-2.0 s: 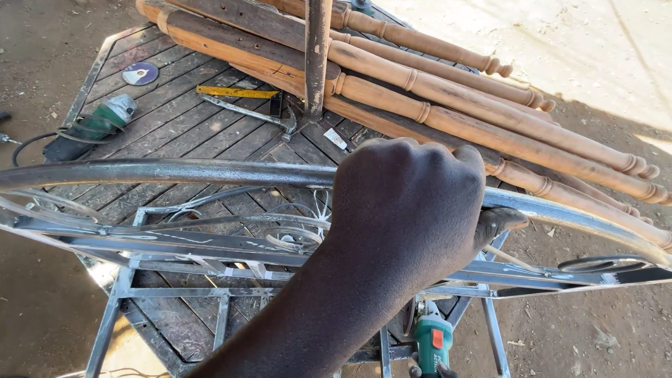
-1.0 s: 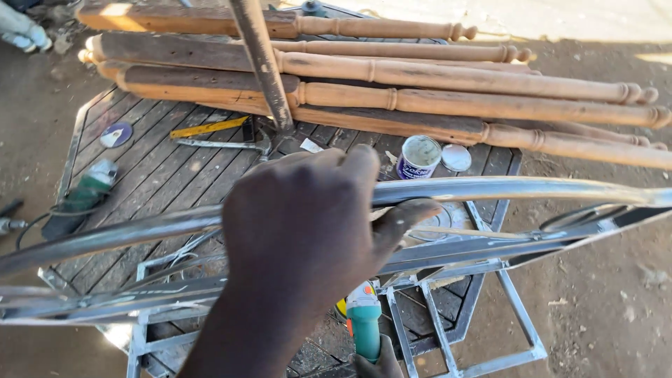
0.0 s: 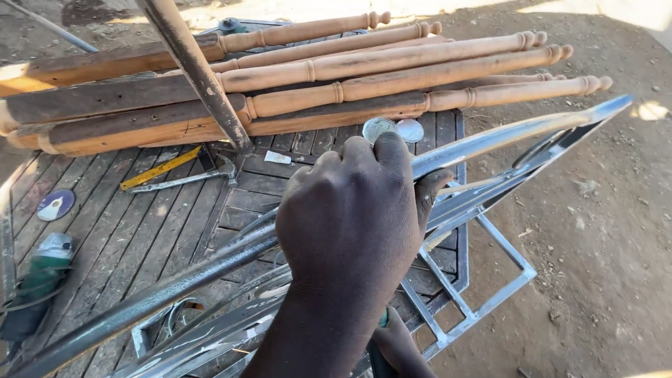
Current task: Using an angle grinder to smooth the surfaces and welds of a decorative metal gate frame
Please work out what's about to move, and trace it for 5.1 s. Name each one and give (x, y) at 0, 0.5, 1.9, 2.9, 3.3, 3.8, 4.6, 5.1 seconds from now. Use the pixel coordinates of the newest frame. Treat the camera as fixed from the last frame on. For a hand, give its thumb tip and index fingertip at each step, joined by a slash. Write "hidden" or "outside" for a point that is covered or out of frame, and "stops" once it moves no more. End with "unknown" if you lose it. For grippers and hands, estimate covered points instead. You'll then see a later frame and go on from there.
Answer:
decorative metal gate frame: (304, 278) (330, 281) (341, 304) (343, 294) (340, 295) (348, 291) (339, 284) (328, 310)
teal angle grinder with yellow disc: (382, 319) (375, 295) (375, 291) (374, 291) (373, 291) (374, 292) (351, 302) (317, 317)
left hand: (452, 167)/(380, 171) (453, 170)/(383, 176) (463, 180)/(391, 189) (446, 169)/(380, 184) (445, 169)/(378, 183) (452, 166)/(379, 178) (289, 208)/(226, 233) (291, 222)/(222, 243)
right hand: (365, 326)/(372, 318) (365, 322)/(373, 313) (369, 320)/(378, 313) (366, 324)/(374, 313) (364, 323)/(376, 319) (363, 322)/(374, 319) (361, 339)/(373, 323) (331, 353)/(341, 334)

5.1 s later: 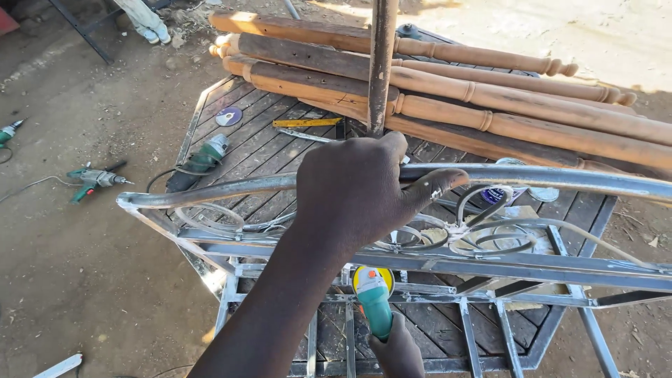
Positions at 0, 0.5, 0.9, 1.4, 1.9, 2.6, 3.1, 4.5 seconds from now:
decorative metal gate frame: (446, 265) (447, 263) (448, 256) (449, 258) (455, 258) (458, 255) (463, 252) (465, 255)
left hand: (459, 182)/(385, 178) (461, 175)/(389, 171) (458, 168)/(387, 166) (458, 170)/(387, 166) (456, 168)/(388, 167) (451, 164)/(385, 164) (450, 162)/(382, 163) (438, 155)/(374, 161)
right hand: (371, 337)/(387, 328) (366, 334)/(384, 327) (368, 336)/(386, 329) (365, 336)/(384, 329) (366, 337)/(382, 327) (365, 339)/(382, 325) (368, 337)/(384, 320) (387, 326)/(379, 323)

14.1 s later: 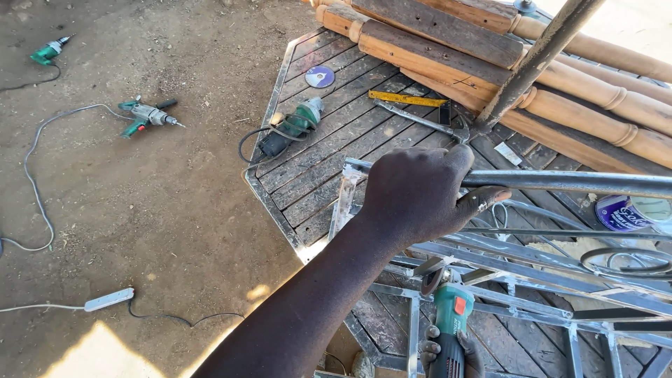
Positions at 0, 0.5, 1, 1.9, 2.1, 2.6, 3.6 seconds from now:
decorative metal gate frame: (598, 289) (630, 290) (666, 307) (665, 295) (658, 290) (653, 292) outside
teal angle grinder with yellow disc: hidden hidden (459, 362) (449, 313) (449, 309) (455, 316) (464, 333)
left hand: (505, 199)/(452, 175) (503, 195)/(459, 172) (457, 186)/(415, 178) (487, 199)/(430, 182) (488, 195)/(432, 182) (486, 199)/(431, 183) (481, 219)/(427, 204)

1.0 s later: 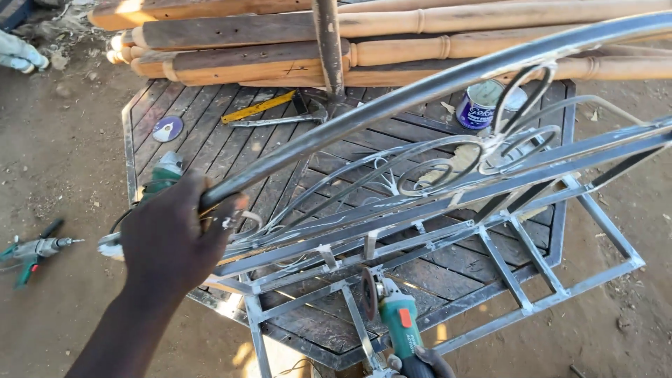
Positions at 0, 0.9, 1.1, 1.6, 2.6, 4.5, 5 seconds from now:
decorative metal gate frame: (462, 200) (403, 211) (388, 213) (394, 214) (443, 229) (456, 201) (491, 217)
teal angle grinder with yellow disc: (400, 319) (372, 282) (370, 279) (374, 284) (383, 296) hidden hidden
left hand: (241, 196)/(209, 206) (242, 203)/(209, 209) (241, 200)/(206, 209) (246, 202)/(209, 209) (254, 222)/(212, 232) (229, 202)/(197, 207) (262, 215)/(226, 221)
right hand: (418, 345)/(390, 346) (389, 298)/(363, 301) (388, 296)/(361, 298) (394, 302)/(372, 307) (402, 319)/(383, 327) unknown

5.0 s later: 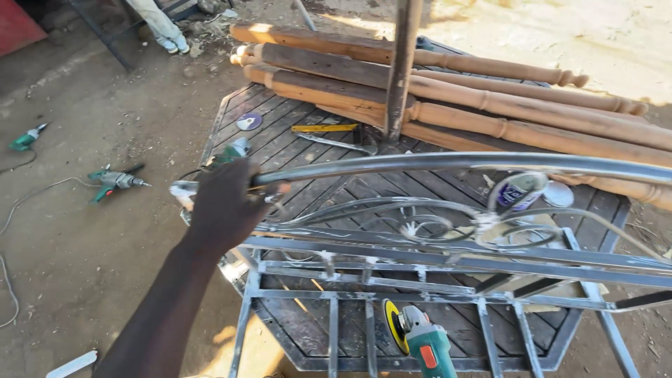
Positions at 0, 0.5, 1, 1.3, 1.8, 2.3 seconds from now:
decorative metal gate frame: (462, 257) (343, 231) (302, 210) (307, 206) (313, 202) (325, 202)
teal angle grinder with yellow disc: hidden (297, 320) (280, 286) (274, 281) stops
left hand: (287, 184)/(261, 184) (235, 196)/(231, 196) (228, 183)/(238, 190) (236, 181)/(240, 187) (236, 180)/(243, 184) (238, 176)/(242, 183)

